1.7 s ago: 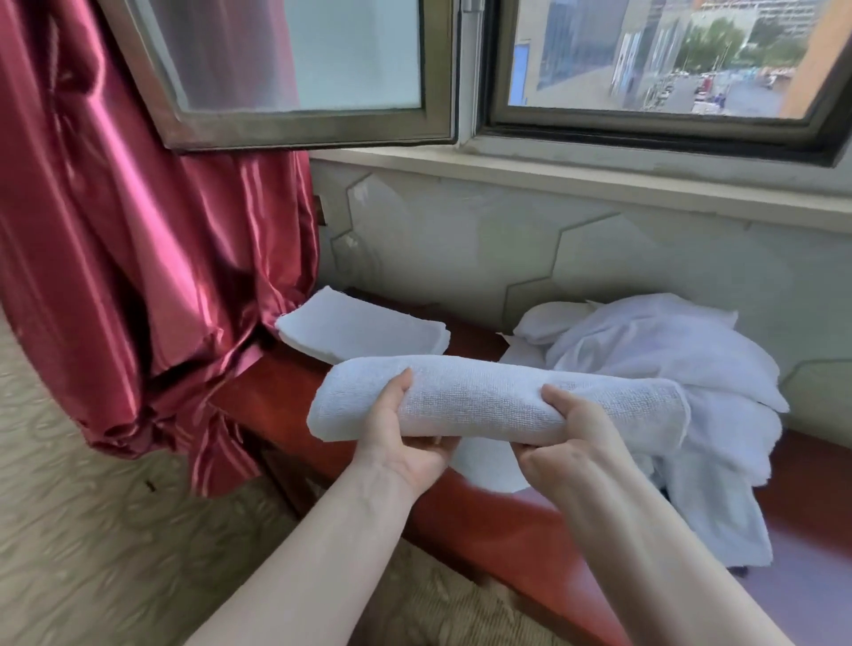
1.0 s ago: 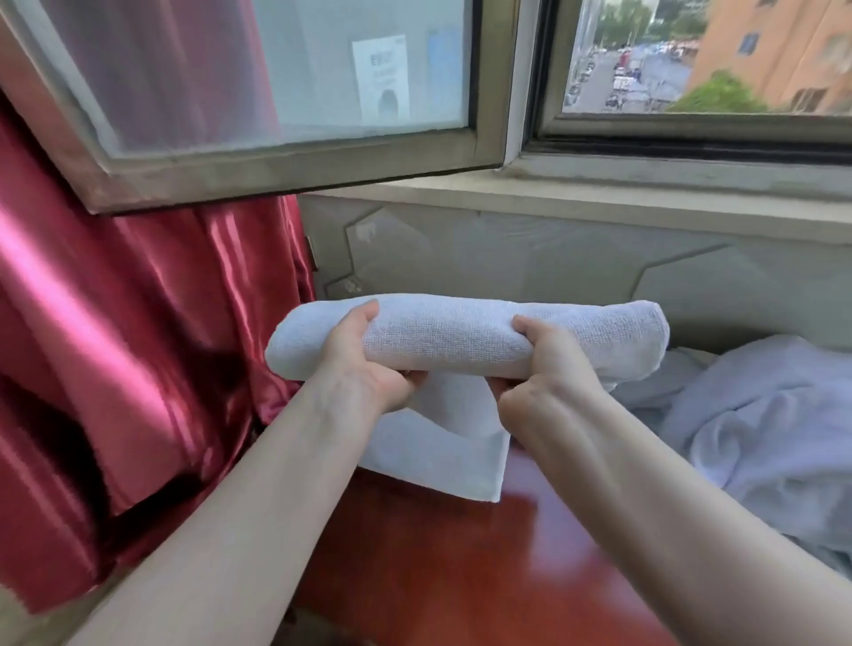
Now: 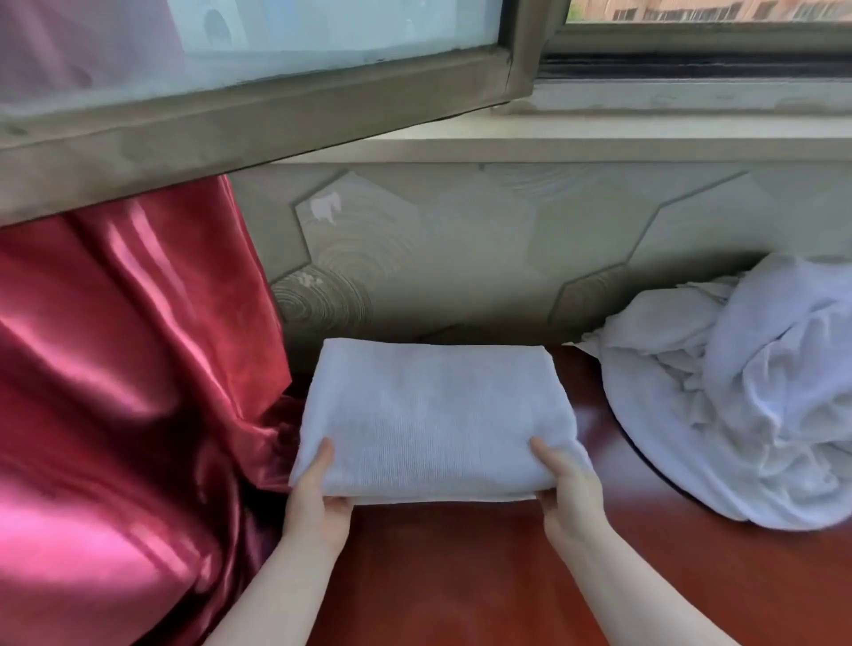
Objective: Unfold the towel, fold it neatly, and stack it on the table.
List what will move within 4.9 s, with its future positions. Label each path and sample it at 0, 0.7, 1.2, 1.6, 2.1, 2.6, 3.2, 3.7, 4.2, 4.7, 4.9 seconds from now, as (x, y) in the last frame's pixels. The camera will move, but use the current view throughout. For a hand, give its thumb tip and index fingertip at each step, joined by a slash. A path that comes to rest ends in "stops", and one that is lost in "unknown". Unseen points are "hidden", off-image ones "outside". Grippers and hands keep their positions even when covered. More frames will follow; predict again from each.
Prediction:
large white bath towel: (788, 346) (788, 346) (788, 346) (788, 346) (788, 346) (788, 346) (788, 346) (788, 346) (796, 338) outside outside
left hand: (342, 440)/(342, 428) (393, 363)/(376, 326) (415, 406)/(398, 365) (414, 404)/(398, 367) (414, 404)/(397, 368) (500, 466)/(480, 416) outside outside outside outside outside
right hand: (525, 445)/(536, 433) (473, 365)/(483, 329) (444, 423)/(447, 380) (445, 422)/(451, 380) (446, 416)/(451, 375) (573, 493)/(566, 441) outside outside outside outside outside

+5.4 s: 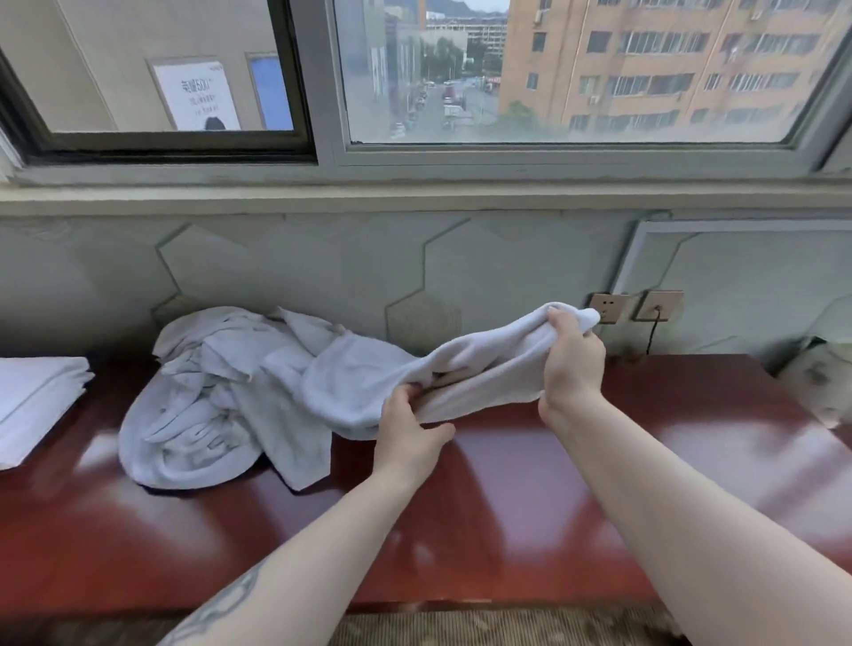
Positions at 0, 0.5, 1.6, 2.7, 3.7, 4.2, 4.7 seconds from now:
large white bath towel: (413, 377) (515, 410) (648, 470) (654, 403) hidden hidden (500, 441)
left hand: (453, 430)/(428, 389) (479, 385)/(492, 402) (713, 316)/(755, 316) (619, 408)/(616, 392) unknown
right hand: (549, 311)/(541, 317) (650, 309)/(663, 324) (805, 416)/outside (809, 370)/(788, 360) unknown

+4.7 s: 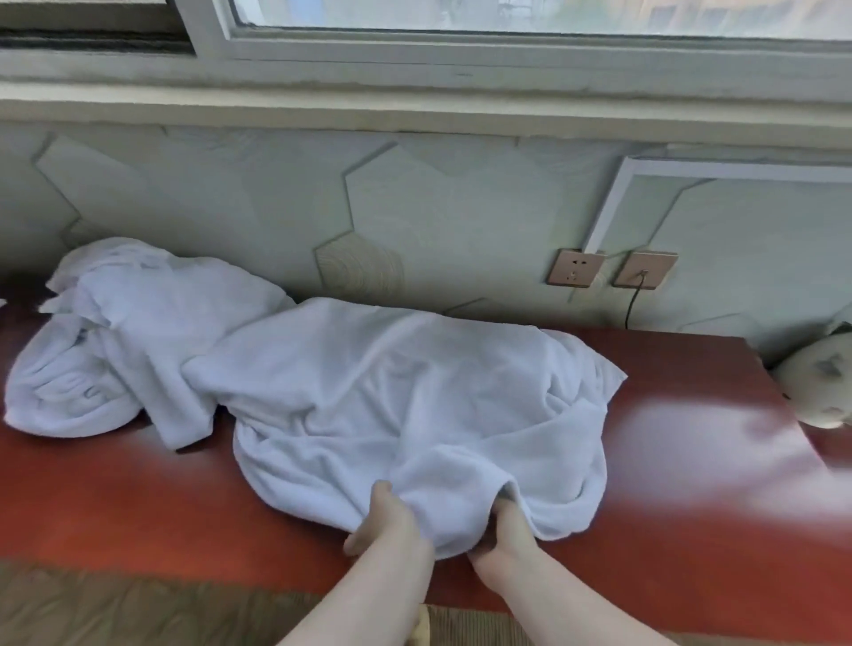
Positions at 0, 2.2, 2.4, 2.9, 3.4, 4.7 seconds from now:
large white bath towel: (419, 413) (448, 411) (470, 412) (601, 429) (637, 437) (697, 450)
left hand: (386, 485)/(394, 519) (594, 396)/(598, 376) (601, 494)/(636, 464) (765, 360)/(752, 343) (681, 342)/(678, 343) (743, 285)/(741, 303)
right hand: (469, 489)/(455, 489) (688, 455)/(665, 450) (757, 468)/(719, 445) (820, 478)/(792, 483) outside/(830, 483) (837, 555)/(838, 548)

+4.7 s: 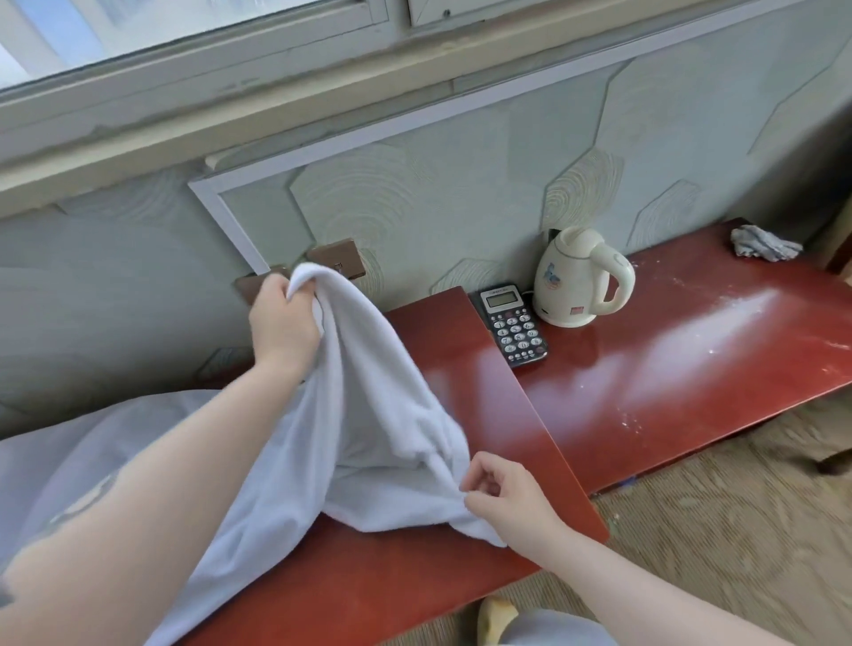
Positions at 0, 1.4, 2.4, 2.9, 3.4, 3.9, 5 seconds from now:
large white bath towel: (266, 486) (153, 521) (172, 503) (225, 501) (201, 512) (150, 562) (109, 591)
left hand: (302, 281)/(295, 304) (351, 451)/(370, 466) (332, 478)/(332, 454) outside/(227, 641) (75, 613)/(79, 613) outside/(75, 627) outside
right hand: (470, 503)/(468, 497) (386, 423)/(364, 462) (361, 516)/(353, 449) (311, 573)/(315, 534) (353, 556)/(352, 550) outside/(222, 620) outside/(8, 607)

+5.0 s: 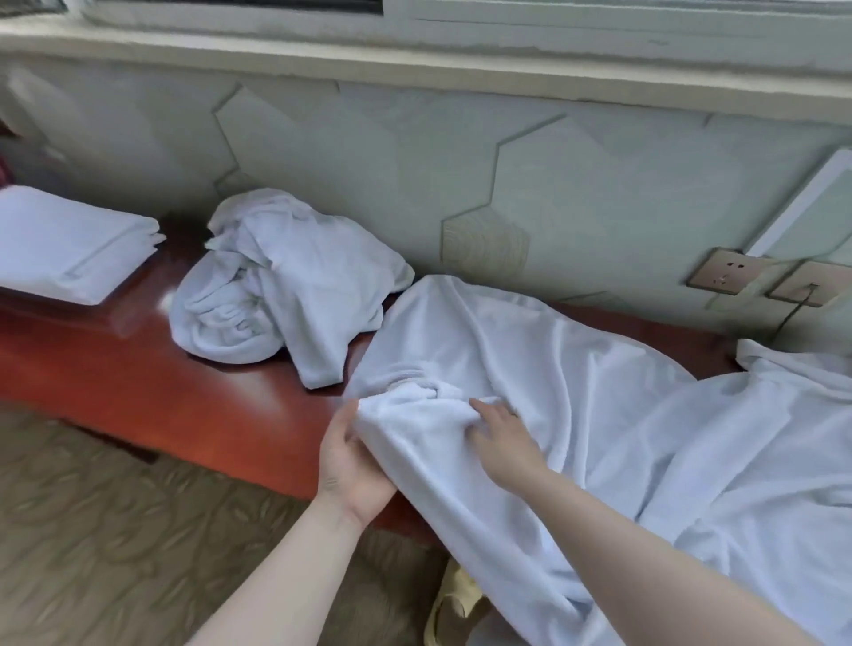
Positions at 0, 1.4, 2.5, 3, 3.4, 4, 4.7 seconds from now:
large white bath towel: (639, 459) (595, 465) (436, 427) (472, 387) (463, 394) (463, 394) (534, 412)
left hand: (376, 398)/(412, 393) (349, 417)/(344, 394) (210, 313)/(184, 314) (186, 340)/(139, 310) (384, 450)/(403, 416) (590, 634)/(625, 566) outside
right hand: (475, 424)/(472, 402) (383, 359)/(420, 340) (257, 222)/(281, 193) (264, 367)/(260, 321) (408, 451)/(437, 422) (636, 637)/(653, 589) outside

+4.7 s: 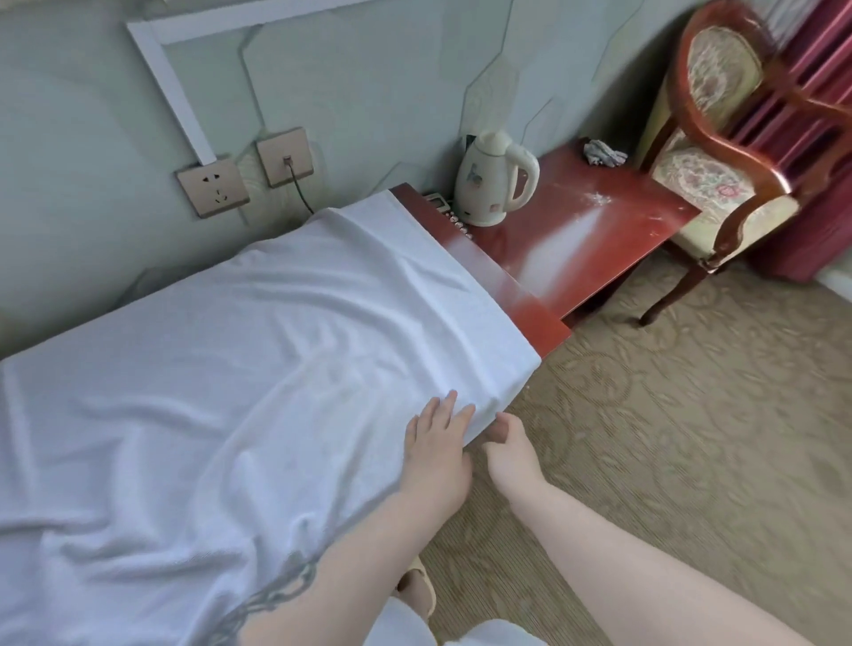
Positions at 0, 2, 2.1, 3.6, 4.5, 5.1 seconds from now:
large white bath towel: (200, 426) (19, 509) outside outside outside outside
right hand: (490, 446)/(492, 412) outside (78, 374)/(27, 339) outside unknown

